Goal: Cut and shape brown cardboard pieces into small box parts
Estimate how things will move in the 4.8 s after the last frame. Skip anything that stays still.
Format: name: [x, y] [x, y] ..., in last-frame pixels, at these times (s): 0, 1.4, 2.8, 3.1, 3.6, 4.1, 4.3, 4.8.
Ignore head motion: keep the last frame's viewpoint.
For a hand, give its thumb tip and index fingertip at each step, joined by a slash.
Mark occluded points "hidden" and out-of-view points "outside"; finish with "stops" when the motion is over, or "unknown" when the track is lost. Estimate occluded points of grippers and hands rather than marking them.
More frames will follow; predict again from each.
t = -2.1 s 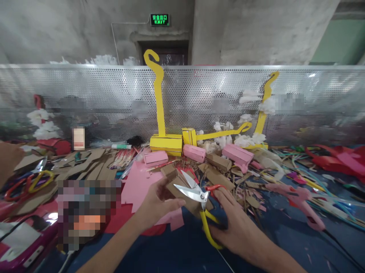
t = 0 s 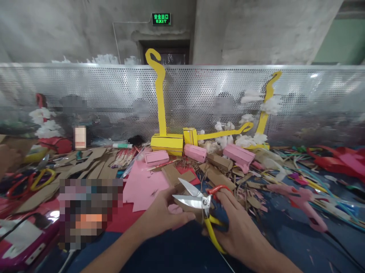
scissors with red and yellow handles: [206, 204] [206, 204] [217, 192] [205, 198] [210, 194] [216, 190] [219, 188] [209, 206]
long brown cardboard box: [187, 200] [188, 202] [182, 195] [168, 199] [164, 203] [172, 191] [175, 190] [176, 197]
left hand: [196, 217]/[193, 193] [193, 215]/[190, 190] [178, 188]/[179, 177] [168, 176]/[179, 189] [167, 177]/[181, 181] [182, 192]/[178, 180] [186, 197]/[181, 184] [187, 212]/[189, 186]
right hand: [208, 223]/[209, 202] [209, 219]/[218, 221] [209, 203]/[209, 189] [209, 213]/[211, 206] [213, 207]/[213, 196] unknown

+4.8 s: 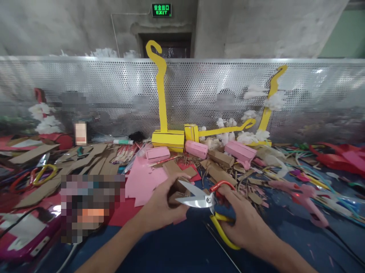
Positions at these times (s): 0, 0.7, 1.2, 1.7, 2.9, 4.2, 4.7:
scissors with red and yellow handles: [210, 202] [210, 209] [223, 191] [218, 191] [210, 197] [213, 196] [210, 199]
long brown cardboard box: [178, 193] [181, 197] [177, 185] [175, 179] [176, 185] [179, 186] [175, 191]
left hand: [190, 208]/[191, 182] [191, 213]/[190, 190] [184, 191]/[178, 171] [185, 184]/[175, 171] [177, 187]/[180, 173] [176, 187]/[180, 175] [178, 192]/[183, 180]
right hand: [226, 217]/[215, 200] [219, 218]/[216, 204] [215, 196]/[222, 195] [211, 199]/[219, 200] [211, 212]/[215, 208] [209, 210]/[220, 213] [208, 217]/[217, 208]

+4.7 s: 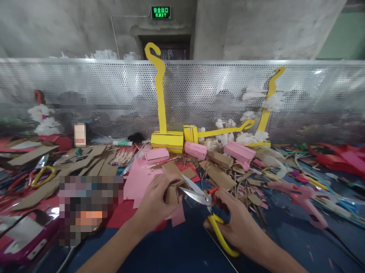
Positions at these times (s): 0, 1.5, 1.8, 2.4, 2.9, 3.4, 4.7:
scissors with red and yellow handles: [209, 200] [208, 203] [211, 200] [210, 199] [212, 197] [208, 199] [213, 194]
long brown cardboard box: [173, 193] [175, 194] [176, 192] [176, 190] [174, 183] [173, 183] [169, 193]
left hand: [177, 193]/[181, 181] [177, 191]/[180, 184] [177, 192]/[181, 183] [177, 192]/[179, 179] [181, 187]/[174, 173] [181, 188]/[176, 174] [182, 179]/[175, 174]
right hand: [207, 219]/[215, 209] [203, 222]/[219, 219] [205, 212]/[221, 216] [207, 212]/[216, 210] [207, 210]/[219, 209] [205, 215]/[215, 212] [206, 206]/[215, 206]

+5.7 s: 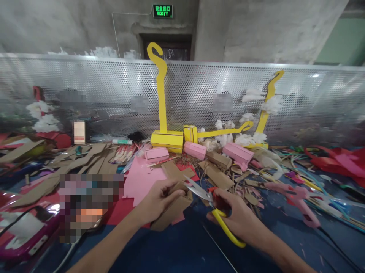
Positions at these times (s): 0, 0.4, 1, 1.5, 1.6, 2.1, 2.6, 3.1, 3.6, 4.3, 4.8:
scissors with red and yellow handles: [210, 199] [210, 203] [210, 205] [207, 205] [208, 205] [207, 206] [210, 200] [208, 202] [210, 199] [209, 201] [209, 203]
long brown cardboard box: [172, 209] [172, 212] [173, 211] [176, 212] [176, 212] [175, 212] [175, 209] [176, 209] [174, 210] [177, 202] [178, 205]
left hand: [185, 190]/[186, 195] [186, 197]/[186, 203] [185, 197]/[183, 204] [189, 204]/[186, 210] [190, 206]/[188, 212] [188, 203]/[191, 205] [185, 199]/[182, 206] [185, 201]/[191, 200] [186, 195]/[181, 204] [185, 195]/[188, 194] [183, 194]/[187, 198]
right hand: [207, 215]/[218, 210] [209, 222]/[218, 212] [205, 218]/[220, 217] [208, 227]/[212, 207] [208, 228]/[213, 210] [206, 230]/[218, 221] [207, 218]/[217, 208] [207, 220]/[215, 205] [206, 211]/[221, 210] [208, 216]/[217, 205] [208, 218]/[214, 206]

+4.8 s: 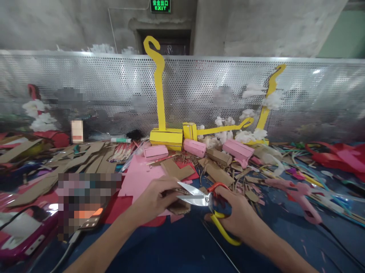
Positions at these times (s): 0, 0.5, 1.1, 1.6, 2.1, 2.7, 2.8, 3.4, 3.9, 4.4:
long brown cardboard box: [177, 202] [177, 203] [177, 200] [178, 197] [179, 196] [179, 195] stops
left hand: [182, 192]/[187, 196] [182, 194]/[187, 197] [183, 192]/[185, 196] [178, 190]/[184, 187] [180, 189]/[183, 188] [180, 188]/[181, 185] [181, 188]/[183, 186] [180, 188]/[183, 186] [180, 188]/[182, 185] [179, 187]/[180, 183]
right hand: [208, 216]/[214, 204] [209, 215]/[217, 209] [206, 210]/[219, 207] [208, 217]/[215, 206] [202, 218]/[215, 213] [206, 213]/[215, 205] [206, 215]/[214, 206] [201, 217]/[215, 213] [203, 211]/[222, 211] [205, 216]/[218, 211]

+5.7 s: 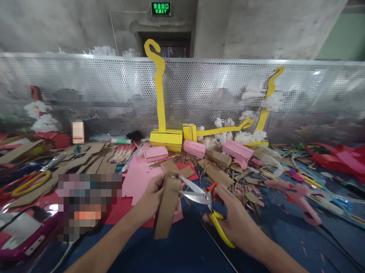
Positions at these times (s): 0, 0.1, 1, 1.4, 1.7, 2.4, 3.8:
long brown cardboard box: [167, 206] [166, 204] [167, 201] [168, 199] [168, 199] [166, 199] [171, 192]
right hand: [207, 212]/[211, 202] [207, 209]/[213, 203] [206, 207]/[213, 202] [207, 205]/[212, 196] [211, 205]/[211, 195] [207, 207]/[211, 196] [204, 211]/[216, 211]

